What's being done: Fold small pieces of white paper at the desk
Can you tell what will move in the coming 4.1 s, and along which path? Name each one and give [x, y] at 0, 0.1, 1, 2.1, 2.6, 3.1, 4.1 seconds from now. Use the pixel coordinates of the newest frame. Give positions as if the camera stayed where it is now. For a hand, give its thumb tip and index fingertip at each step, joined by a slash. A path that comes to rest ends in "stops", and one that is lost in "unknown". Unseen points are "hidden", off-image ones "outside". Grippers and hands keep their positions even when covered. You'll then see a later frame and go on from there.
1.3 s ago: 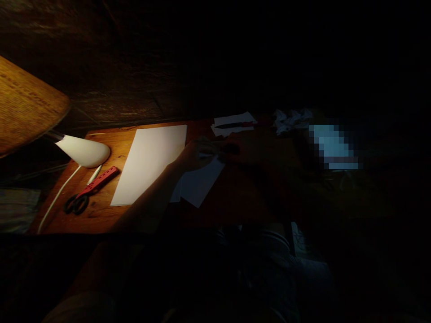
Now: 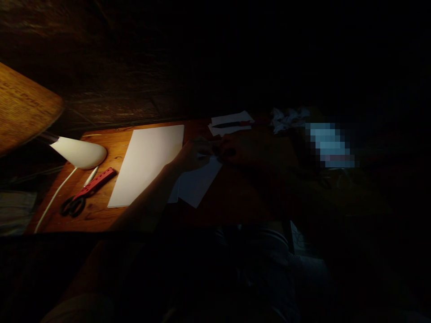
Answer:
right hand: [222, 159]/[220, 157] [222, 159]/[220, 157] [228, 158]/[222, 160] [228, 157]/[220, 160] [229, 157]/[224, 160] [229, 158]/[225, 158] [234, 154]/[226, 157]

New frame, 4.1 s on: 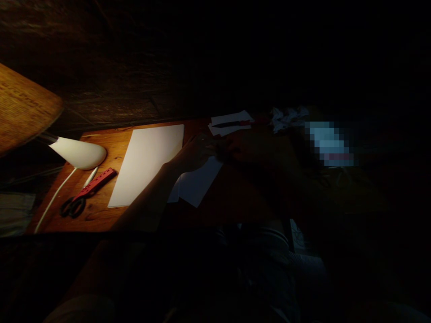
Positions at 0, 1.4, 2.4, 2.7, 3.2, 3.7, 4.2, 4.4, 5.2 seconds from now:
left hand: [208, 154]/[218, 158] [216, 153]/[214, 151] [219, 154]/[215, 154] [218, 152]/[213, 154] [219, 146]/[212, 152] [217, 147]/[213, 152] [213, 149]/[212, 151] [214, 149]/[210, 151] [219, 147]/[214, 148]
right hand: [234, 153]/[226, 157] [222, 155]/[221, 152] [220, 143]/[225, 146] [222, 140]/[226, 145] [219, 141]/[225, 144] [218, 143]/[223, 144] [216, 147]/[219, 149] [217, 144]/[223, 148] [217, 149]/[219, 149]

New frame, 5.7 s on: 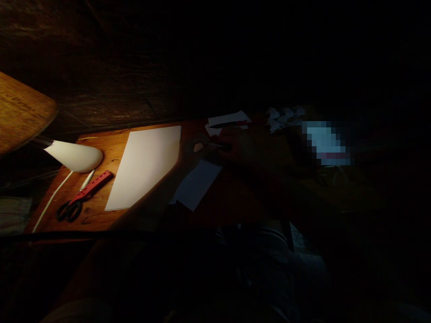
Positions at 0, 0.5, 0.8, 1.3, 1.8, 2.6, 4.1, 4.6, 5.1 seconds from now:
small white paper square: [203, 148] [203, 148] [204, 146] [211, 146] [210, 133] [207, 125] [212, 139] [210, 143] [211, 143]
left hand: [215, 146]/[208, 148] [216, 147]/[209, 147] [215, 146]/[207, 148] [215, 144]/[209, 145] [203, 137]/[198, 139] [212, 145]/[206, 138] [209, 146]/[207, 143] [208, 151]/[204, 153] [210, 151]/[204, 154]
right hand: [213, 149]/[214, 148] [211, 149]/[217, 149] [211, 144]/[216, 147] [212, 143]/[216, 144] [217, 136]/[223, 119] [215, 142]/[221, 141] [218, 145]/[219, 144] [221, 148]/[220, 147] [220, 147]/[220, 149]

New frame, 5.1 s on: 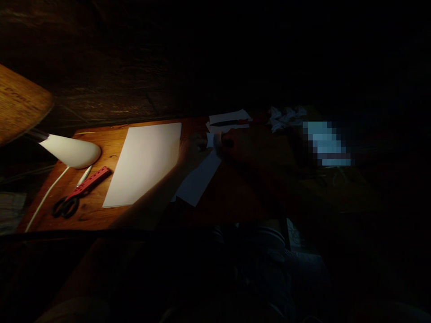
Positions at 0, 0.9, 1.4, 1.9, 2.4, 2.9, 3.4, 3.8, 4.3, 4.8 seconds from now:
left hand: [210, 149]/[204, 152] [211, 150]/[205, 152] [212, 151]/[205, 153] [212, 151]/[209, 152] [208, 150]/[211, 153] [211, 151]/[212, 154] [209, 150]/[211, 153] [210, 150]/[212, 153] [211, 150]/[213, 154] [208, 152]/[213, 139]

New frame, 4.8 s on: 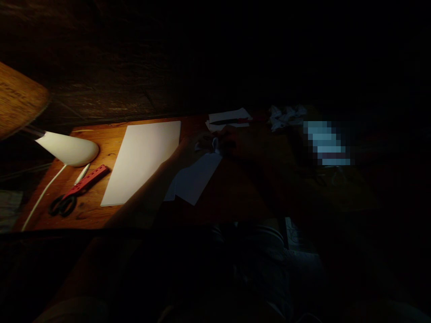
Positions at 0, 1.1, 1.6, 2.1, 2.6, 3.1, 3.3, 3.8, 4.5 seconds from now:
small white paper square: [213, 144] [210, 149] [209, 150] [209, 150] [209, 151] [209, 153] [208, 153] stops
left hand: [208, 151]/[213, 137] [207, 150]/[216, 147] [209, 149]/[215, 149] [207, 150]/[214, 148] [210, 152]/[212, 150] [210, 153]/[210, 151] stops

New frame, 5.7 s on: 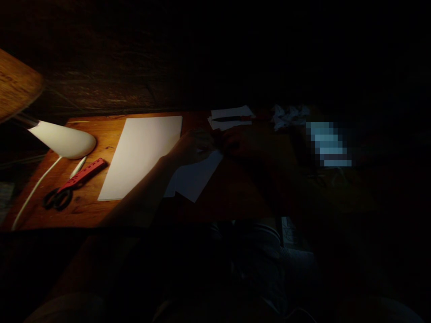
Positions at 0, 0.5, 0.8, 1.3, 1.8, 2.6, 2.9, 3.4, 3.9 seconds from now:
small white paper square: [207, 152] [206, 151] [206, 150] [209, 149] [210, 145] [210, 141] [215, 140] stops
left hand: [211, 151]/[214, 152] [206, 151]/[214, 152] [205, 153]/[217, 149] [207, 152]/[217, 151] [214, 150]/[214, 141] [217, 143]/[213, 144] [215, 143]/[214, 145] stops
right hand: [228, 151]/[221, 153] [229, 150]/[222, 153] [229, 150]/[222, 152] [227, 149]/[221, 150] [222, 147]/[218, 140] [222, 144]/[223, 143] [224, 142]/[225, 141] [224, 139]/[228, 137] [220, 142]/[223, 142]

